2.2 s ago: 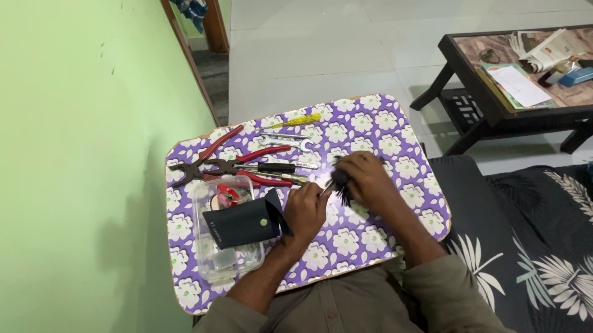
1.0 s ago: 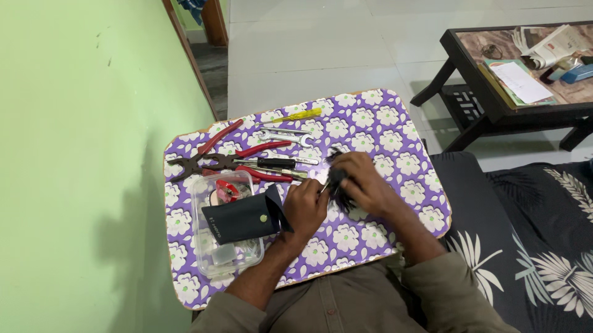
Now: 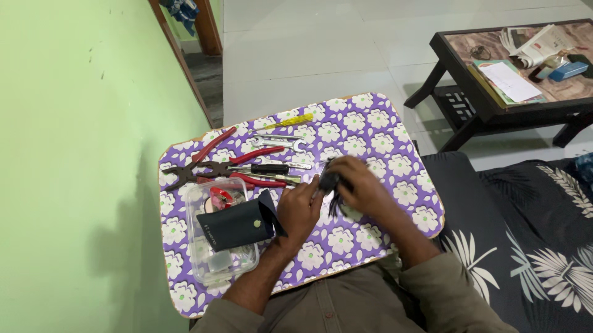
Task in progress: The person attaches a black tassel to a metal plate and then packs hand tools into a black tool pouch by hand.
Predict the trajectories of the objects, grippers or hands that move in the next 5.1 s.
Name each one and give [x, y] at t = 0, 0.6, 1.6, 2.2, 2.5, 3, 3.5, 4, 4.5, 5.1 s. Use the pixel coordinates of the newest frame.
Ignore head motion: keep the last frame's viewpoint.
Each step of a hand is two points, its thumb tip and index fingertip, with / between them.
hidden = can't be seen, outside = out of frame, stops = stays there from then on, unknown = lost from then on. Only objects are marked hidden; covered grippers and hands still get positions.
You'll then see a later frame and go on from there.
black tassel: [332, 184] [339, 173] [328, 182] [335, 171] [329, 177] [342, 167] [338, 168] [341, 171] [335, 179] [342, 184]
bent metal plate: [317, 192] [321, 184] hidden [321, 185] [320, 190] [324, 183] [328, 183] [324, 183] [316, 179] [325, 181]
left hand: [322, 193]/[319, 177] [325, 197]/[320, 178] [325, 199]/[315, 201] [323, 194]/[319, 180] [325, 193]/[319, 183] [325, 194]/[319, 181] [328, 191]/[317, 198] [319, 187]/[312, 194] [313, 184]/[314, 182] [321, 191]/[320, 186]
right hand: [339, 186]/[329, 171] [348, 177]/[341, 156] [335, 184]/[332, 168] [347, 172]/[337, 160] [337, 182]/[327, 171] [346, 175]/[340, 162] [342, 179]/[338, 159] [345, 178]/[343, 167] [340, 173]/[332, 173] [345, 170]/[338, 172]

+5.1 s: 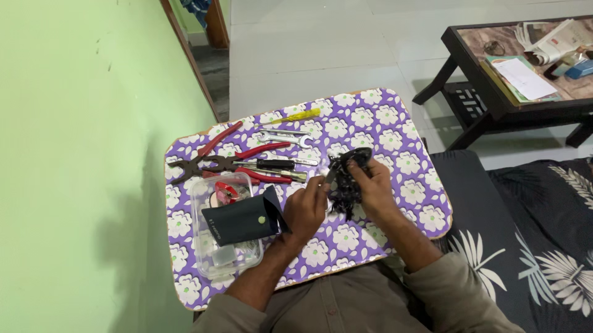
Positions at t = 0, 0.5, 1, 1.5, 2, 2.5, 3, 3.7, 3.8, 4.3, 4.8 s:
black tassel: [347, 179] [343, 177] [342, 182] [343, 185] [340, 175] [346, 178] [334, 172] [346, 173] [345, 171] [335, 179] [345, 170]
left hand: [325, 187]/[324, 181] [325, 183]/[324, 173] [328, 183]/[322, 183] [329, 187]/[326, 169] [329, 189]/[322, 173] [331, 189]/[330, 170] [319, 183]/[319, 173] stops
right hand: [350, 166]/[343, 168] [354, 184]/[345, 171] [348, 186]/[341, 174] [348, 187]/[337, 178] [345, 178]/[333, 163] [357, 183]/[341, 172] [346, 185]/[332, 167] [348, 189]/[338, 170] [350, 183]/[337, 167] [348, 187]/[332, 169] [355, 175]/[343, 164]

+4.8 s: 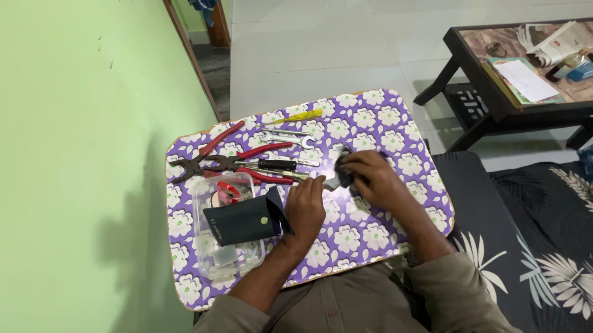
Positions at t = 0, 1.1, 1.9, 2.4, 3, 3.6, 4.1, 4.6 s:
black tassel: [347, 171] [349, 170] [329, 180] [357, 165] [338, 181] [345, 173] [354, 169] [341, 179]
right hand: [356, 177]/[344, 166] [361, 173]/[350, 161] [336, 192]/[329, 181] [360, 165]/[359, 157] [344, 184]/[336, 176] [348, 176]/[344, 166] [356, 170]/[351, 163] [347, 187]/[335, 177]

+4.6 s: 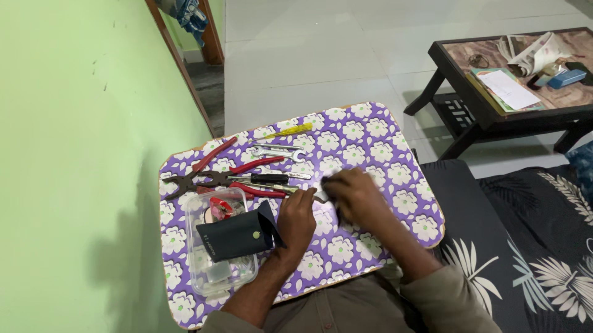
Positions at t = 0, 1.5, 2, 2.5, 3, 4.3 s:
left hand: [309, 200]/[314, 190] [309, 200]/[313, 191] [310, 199]/[312, 190] [311, 202]/[317, 195] [318, 199]/[314, 206] [320, 199]/[319, 198]
right hand: [340, 198]/[327, 189] [341, 192]/[333, 182] [324, 205]/[317, 186] [327, 199]/[335, 188] [333, 196]/[328, 177] [341, 193]/[335, 182]

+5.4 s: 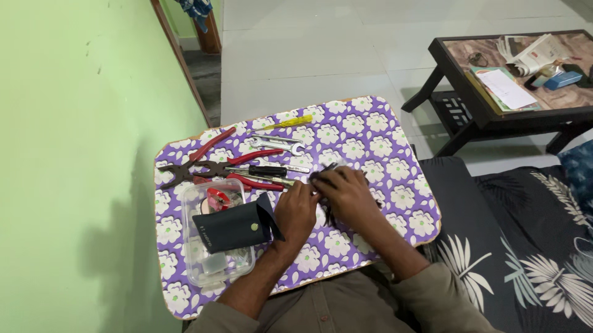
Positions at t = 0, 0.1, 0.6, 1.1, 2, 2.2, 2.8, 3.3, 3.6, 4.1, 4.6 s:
black tassel: [323, 186] [328, 180] [346, 167] [335, 177] [344, 176] [341, 182] [339, 175] [338, 172] [344, 167] [340, 172] [325, 187]
left hand: [319, 195]/[311, 192] [322, 196]/[314, 194] [323, 197]/[314, 197] [323, 199]/[314, 202] [319, 194]/[313, 203] [320, 195]/[313, 202] [322, 191]/[316, 199] [314, 193]/[316, 181] stops
right hand: [328, 194]/[318, 182] [329, 189]/[320, 177] [350, 175]/[342, 158] [340, 186]/[327, 169] [346, 180]/[343, 171] [340, 185]/[336, 177] [338, 181]/[330, 167] [338, 197]/[333, 164] [349, 180]/[342, 153] [349, 185]/[339, 174] [339, 204]/[323, 189]

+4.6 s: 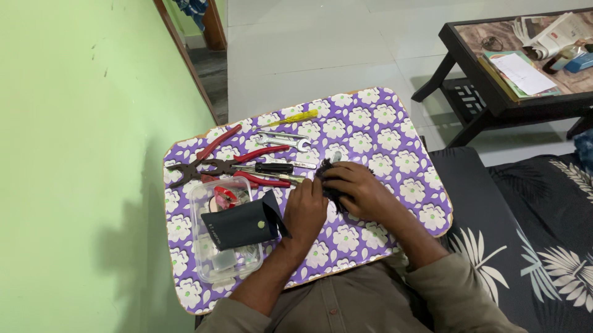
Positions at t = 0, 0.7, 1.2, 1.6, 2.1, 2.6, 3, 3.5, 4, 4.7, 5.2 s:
black tassel: [329, 181] [331, 184] [338, 178] [330, 183] [348, 169] [329, 183] [331, 182] [340, 163] [335, 182] [332, 180] [325, 182]
bent metal plate: [328, 174] [324, 177] [326, 186] [328, 182] [329, 176] [330, 168] [330, 170] [329, 182] [325, 187] [319, 183] [317, 186]
left hand: [325, 196]/[318, 177] [318, 193]/[316, 174] [317, 190]/[315, 178] [314, 189]/[314, 181] [314, 192]/[315, 179] [316, 191]/[314, 180] [317, 192]/[316, 180] [318, 195]/[317, 183] [316, 192]/[317, 181] [316, 189]/[315, 178] [312, 190]/[312, 167]
right hand: [344, 198]/[327, 183] [342, 198]/[328, 185] [346, 192]/[334, 177] [342, 197]/[327, 186] [355, 176]/[347, 165] [342, 196]/[329, 183] [342, 195]/[329, 183] [347, 175]/[335, 157] [342, 193]/[333, 182] [335, 189]/[323, 178] [328, 199]/[314, 189]

